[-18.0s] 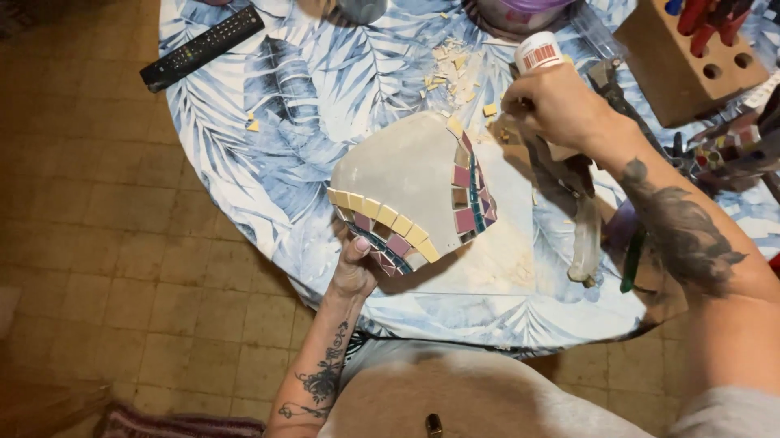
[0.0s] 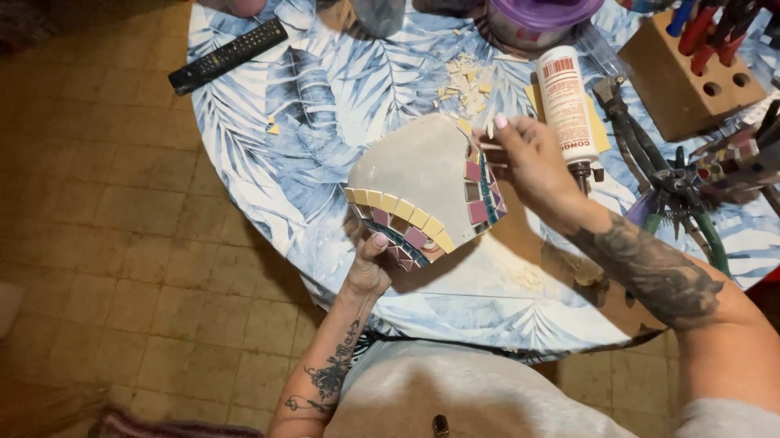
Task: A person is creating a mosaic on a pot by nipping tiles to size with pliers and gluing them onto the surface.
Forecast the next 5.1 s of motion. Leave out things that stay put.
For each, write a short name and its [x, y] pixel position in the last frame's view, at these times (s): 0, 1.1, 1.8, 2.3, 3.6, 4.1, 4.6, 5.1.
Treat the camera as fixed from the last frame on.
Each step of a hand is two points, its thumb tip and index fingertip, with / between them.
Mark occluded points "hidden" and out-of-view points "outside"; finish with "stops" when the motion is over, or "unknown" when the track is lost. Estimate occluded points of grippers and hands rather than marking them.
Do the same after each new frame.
gray pot with mosaic tiles: [423, 189] [349, 78] [339, 89] stops
green-handled tile nippers: [680, 214] [680, 214] [680, 214] [680, 214] [680, 214] [680, 214] [711, 184] [543, 112]
small yellow tile piece: [490, 129] [401, 7] [405, 6] [520, 150] [539, 195] [508, 149] [489, 125] [470, 103]
left hand: [391, 231]/[393, 197] [349, 144]/[286, 64] [336, 167]/[275, 82] [482, 223]/[461, 155] [531, 188]/[529, 185] [503, 153]/[504, 150] [488, 121]/[490, 104] [469, 110]/[466, 97]
right hand: [499, 116]/[494, 134] [403, 4]/[399, 20] outside/[404, 11] [500, 158]/[548, 124] [570, 210]/[621, 183] [648, 252]/[711, 242] [645, 222]/[645, 167] [571, 117]/[558, 95]

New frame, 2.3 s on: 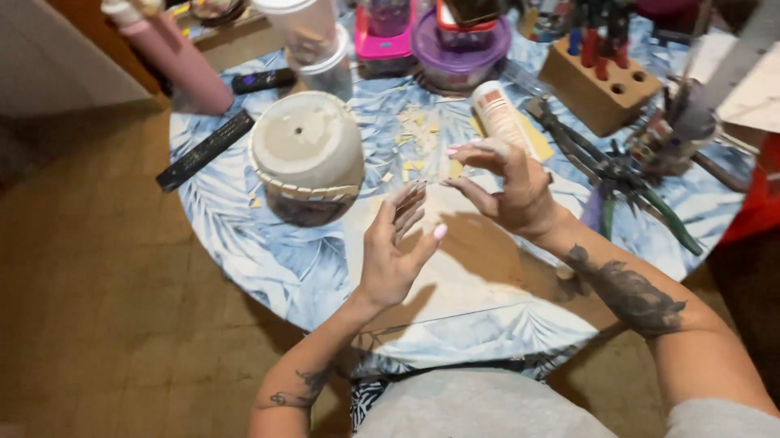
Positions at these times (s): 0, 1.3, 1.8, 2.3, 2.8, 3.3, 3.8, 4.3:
green-handled tile nippers: [633, 192] [633, 192] [633, 192] [630, 162] [482, 138] [473, 146] stops
small yellow tile piece: [453, 169] [488, 203] [453, 172] [432, 157] [413, 143] [418, 139] [420, 140] [419, 150]
left hand: [442, 236]/[412, 185] [479, 199]/[478, 197] [449, 176]/[450, 174] [430, 153]/[429, 140] [414, 149]/[409, 139] [415, 143]/[414, 140] [413, 144]/[413, 140] [399, 141]/[414, 151]
right hand: [441, 179]/[467, 144] [514, 208]/[545, 176] [605, 232]/[657, 211] [580, 204]/[567, 160] [501, 136]/[485, 122] [500, 141]/[491, 134] stops

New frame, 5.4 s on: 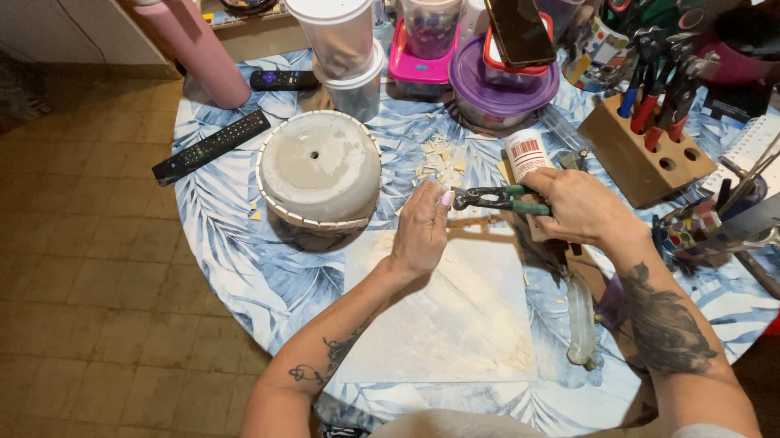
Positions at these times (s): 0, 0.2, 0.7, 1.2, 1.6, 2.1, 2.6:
right hand: [540, 210]/[530, 196] [533, 206]/[528, 194] [528, 209]/[524, 194] [531, 203]/[519, 184] [528, 206]/[521, 189] stops

